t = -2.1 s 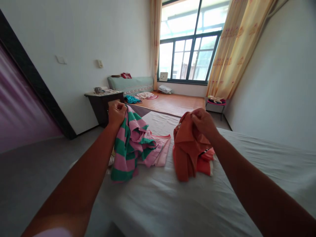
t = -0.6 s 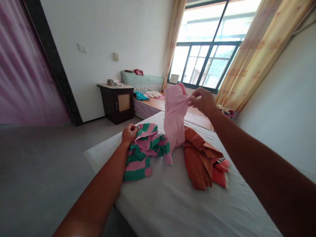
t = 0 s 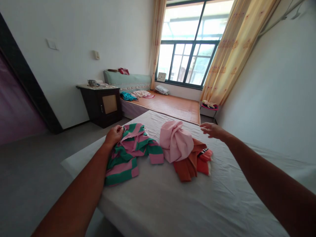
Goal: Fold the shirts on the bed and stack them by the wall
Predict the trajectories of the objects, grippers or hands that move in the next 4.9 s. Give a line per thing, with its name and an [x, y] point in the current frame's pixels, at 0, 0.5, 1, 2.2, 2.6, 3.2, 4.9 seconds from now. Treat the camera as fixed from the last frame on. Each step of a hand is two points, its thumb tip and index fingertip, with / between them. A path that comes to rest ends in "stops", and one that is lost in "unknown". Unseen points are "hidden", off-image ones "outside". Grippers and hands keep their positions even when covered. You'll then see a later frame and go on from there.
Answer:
pink and green striped shirt: [131, 150] [135, 151] [149, 158] [165, 122] stops
rust-orange shirt: [189, 163] [183, 144] [170, 149] [170, 149] [170, 149] [170, 149] hidden
red shirt with lettering: [204, 162] [194, 145] [178, 127] [177, 113] [160, 142] [160, 156] hidden
white T-shirt with cartoon print: [137, 155] [137, 155] [137, 155] [137, 155] [137, 155] [137, 155] [239, 161]
left hand: [125, 128]/[123, 129] [146, 132]/[148, 127] [155, 123]/[156, 121] unknown
right hand: [199, 130]/[199, 128] [187, 127]/[184, 126] [186, 107]/[184, 105] [211, 92]/[212, 87] [171, 136]/[173, 127] [192, 132]/[189, 132] [258, 151]/[249, 150]

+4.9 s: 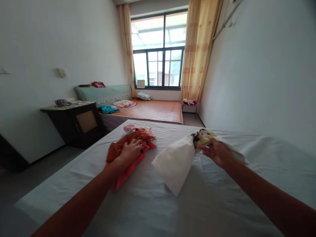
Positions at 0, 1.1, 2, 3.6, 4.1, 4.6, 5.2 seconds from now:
white T-shirt with cartoon print: [190, 151] [204, 157] [207, 167] [217, 170] [206, 158] [199, 146] [205, 141]
right hand: [206, 138]/[202, 139] [254, 144]/[250, 143] [247, 146]/[248, 144] [310, 190]/[304, 188] [251, 143]/[248, 144] [241, 167]/[244, 165] [258, 145]/[251, 144]

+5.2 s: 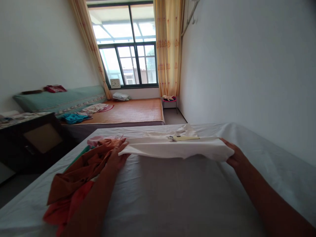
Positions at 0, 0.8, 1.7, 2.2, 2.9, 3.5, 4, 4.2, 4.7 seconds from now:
white T-shirt with cartoon print: [175, 145] [178, 159] [170, 105] [178, 167] [180, 163] [173, 147] [174, 152] stops
left hand: [129, 144]/[129, 140] [128, 173]/[131, 171] [119, 93]/[119, 88] [124, 179]/[128, 177] [132, 164]/[132, 166] [137, 150]/[137, 145] [139, 160]/[140, 159] stops
right hand: [218, 140]/[214, 139] [223, 153]/[213, 148] [215, 94]/[214, 94] unknown

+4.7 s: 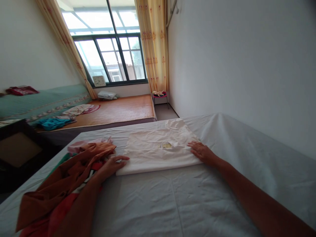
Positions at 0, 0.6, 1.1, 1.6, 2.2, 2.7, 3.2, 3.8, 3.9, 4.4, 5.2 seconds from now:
left hand: [128, 163]/[129, 161] [158, 168]/[162, 159] [141, 162]/[141, 153] [151, 167]/[154, 158] [160, 154]/[162, 153] [170, 143]/[169, 136] [170, 149]/[175, 149] [172, 149]/[177, 145] [175, 151]/[180, 149] [178, 154]/[182, 153] [178, 156]/[180, 149]
right hand: [192, 150]/[187, 145] [178, 164]/[173, 153] [196, 150]/[195, 142] [182, 160]/[177, 151] [187, 135]/[187, 133] [185, 132]/[185, 131] [201, 143]/[199, 144] [195, 142]/[191, 139] [195, 141]/[194, 138] [198, 139]/[195, 137] [189, 147]/[186, 140]

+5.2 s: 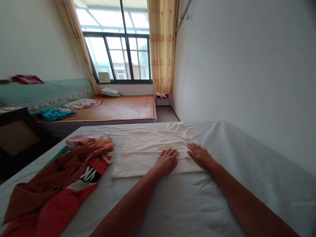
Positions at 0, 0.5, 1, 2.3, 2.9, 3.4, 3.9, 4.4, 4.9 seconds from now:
white T-shirt with cartoon print: [162, 150] [163, 150] [161, 149] [164, 157] [166, 158] [166, 158] [164, 158] stops
left hand: [178, 161]/[180, 153] [177, 161]/[180, 153] [176, 159]/[179, 154] [121, 154]/[126, 153] [160, 159]/[169, 152] [171, 148]/[172, 139] [180, 158]/[182, 150] [162, 152]/[160, 147] [125, 155]/[124, 151]
right hand: [189, 152]/[187, 145] [196, 141]/[197, 142] [187, 138]/[185, 136] [196, 153]/[190, 146] [195, 152]/[194, 154] [197, 143]/[195, 145] [182, 157]/[178, 147] [187, 155]/[184, 147] [187, 155]/[185, 148]

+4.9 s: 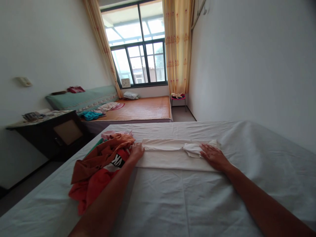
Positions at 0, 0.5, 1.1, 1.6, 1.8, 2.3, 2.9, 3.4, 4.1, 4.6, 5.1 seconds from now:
white T-shirt with cartoon print: [177, 154] [186, 153] [197, 155] [197, 155] [195, 154] [211, 154] [214, 154] [211, 154] [211, 154] [215, 151] [252, 153]
left hand: [144, 148]/[143, 145] [157, 141]/[157, 137] [177, 139]/[177, 141] [175, 142]/[175, 138] [166, 145]/[162, 144] [195, 138]/[192, 131] [200, 137]/[203, 133] [197, 141]/[201, 137] [200, 160]/[198, 148] [195, 158]/[193, 148] [170, 147]/[168, 142]
right hand: [202, 153]/[200, 147] [221, 142]/[217, 137] [224, 143]/[219, 140] [226, 143]/[221, 141] [231, 141]/[227, 140] [241, 140]/[235, 139] [220, 147]/[219, 146] [221, 144]/[222, 145] [217, 149]/[222, 151] [223, 142]/[224, 139] [250, 145]/[250, 139]

